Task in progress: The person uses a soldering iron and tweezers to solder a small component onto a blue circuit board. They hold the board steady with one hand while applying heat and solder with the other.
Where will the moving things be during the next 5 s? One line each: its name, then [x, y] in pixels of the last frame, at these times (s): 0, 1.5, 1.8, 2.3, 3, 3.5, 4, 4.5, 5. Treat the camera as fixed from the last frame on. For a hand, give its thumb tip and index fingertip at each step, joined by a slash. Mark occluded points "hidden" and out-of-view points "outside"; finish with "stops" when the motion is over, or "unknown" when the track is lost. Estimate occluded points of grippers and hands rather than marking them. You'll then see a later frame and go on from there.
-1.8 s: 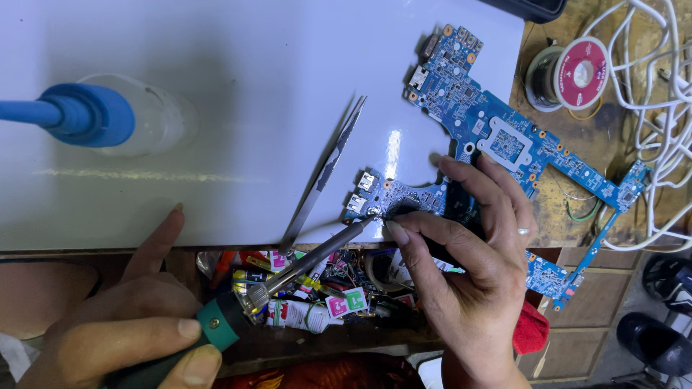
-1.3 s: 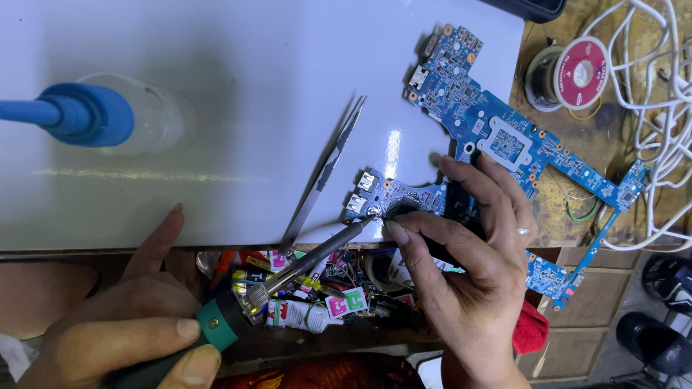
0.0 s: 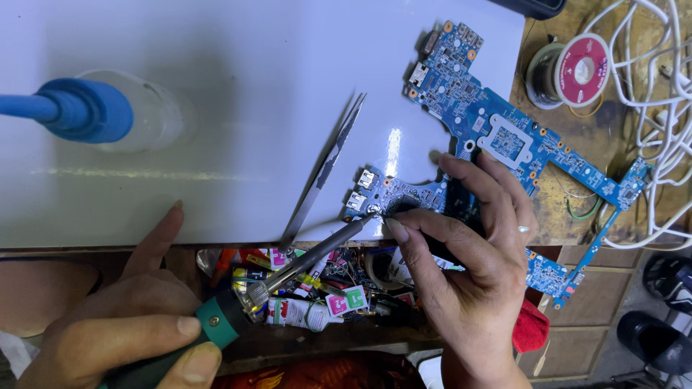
soldering iron with green and black handle: [249, 298] [232, 296] [226, 294] [226, 294] [241, 295] [246, 295] [244, 293] stops
left hand: [209, 327]/[177, 308] [180, 323]/[159, 307] [176, 322]/[154, 303] [176, 321]/[151, 301] [205, 321]/[169, 306] [210, 323]/[181, 309] [205, 321]/[174, 305] [210, 320]/[180, 308] [202, 318]/[171, 306]

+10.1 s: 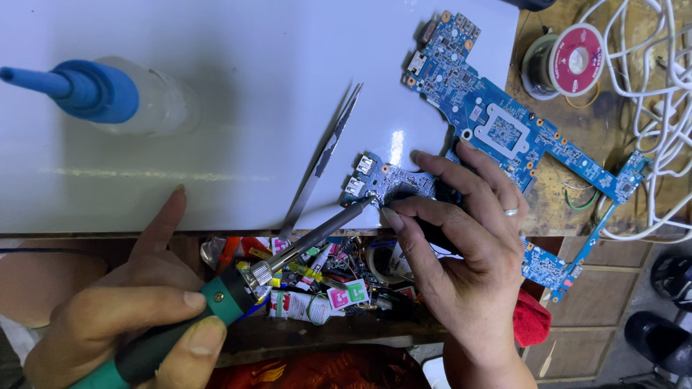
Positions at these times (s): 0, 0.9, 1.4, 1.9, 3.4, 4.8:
soldering iron with green and black handle: [250, 279] [240, 278] [232, 272] [227, 270] [363, 220] [361, 226]
small component with thin black wires: [384, 206] [386, 206] [416, 219] [443, 229] [392, 222] [391, 214]
left hand: [214, 306]/[184, 288] [195, 304]/[170, 285] [183, 303]/[160, 293] [166, 306]/[146, 290] [360, 297]/[374, 275] [368, 283]/[378, 279]
right hand: [394, 221]/[399, 207] [398, 222]/[402, 213] [401, 253]/[463, 192] [433, 258]/[465, 234] [373, 253]/[383, 240] [374, 246]/[390, 237]

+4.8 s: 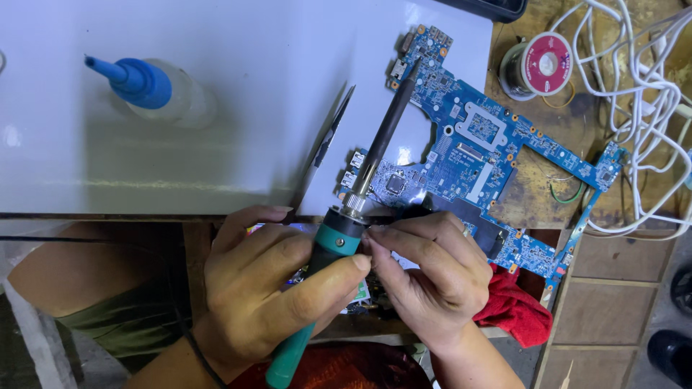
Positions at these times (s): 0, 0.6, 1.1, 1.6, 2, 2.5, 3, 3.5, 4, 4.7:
soldering iron with green and black handle: [351, 212] [359, 206] [356, 198] [346, 183] [356, 192] [353, 184] [270, 311] [271, 339] [240, 332] [207, 320]
left hand: [359, 266]/[364, 256] [366, 268]/[364, 254] [366, 260]/[363, 241] [349, 249]/[363, 227] [360, 255]/[366, 234] [354, 254]/[359, 232] [281, 369]/[279, 355] [246, 386]/[250, 367] [188, 340]/[210, 313] [142, 344]/[141, 330]
right hand: [368, 238]/[382, 228] [367, 239]/[381, 229] [363, 243]/[378, 234] [370, 237]/[385, 229] [368, 240]/[379, 232] [368, 239]/[371, 229] [366, 228]/[362, 213] [363, 229]/[359, 213] [366, 226]/[364, 213] [367, 229]/[366, 215]

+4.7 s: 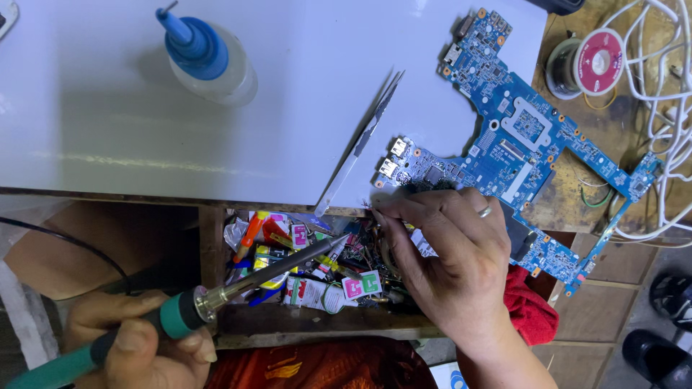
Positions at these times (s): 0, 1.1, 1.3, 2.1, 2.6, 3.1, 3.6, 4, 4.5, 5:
soldering iron with green and black handle: [209, 303] [262, 309] [263, 307] [267, 308] [265, 308] [267, 303] [259, 296] [248, 302] [244, 297] [292, 312]
small component with thin black wires: [402, 189] [404, 187] [403, 187] [399, 183] [400, 183] [403, 183] stops
left hand: [141, 327]/[140, 311] [232, 358]/[237, 337] [234, 355]/[237, 329] [239, 351]/[245, 329] [234, 347]/[226, 320] [239, 339]/[222, 312] [226, 342]/[208, 310] [215, 348]/[221, 317] [201, 338]/[203, 307] [310, 366]/[297, 351]
right hand: [390, 221]/[392, 207] [390, 212]/[391, 202] [389, 214]/[389, 203] [385, 218]/[384, 205] [388, 220]/[386, 207] [387, 220]/[394, 214] [395, 207]/[404, 208] [387, 205]/[390, 197] [386, 211]/[378, 192] [404, 216]/[408, 206]

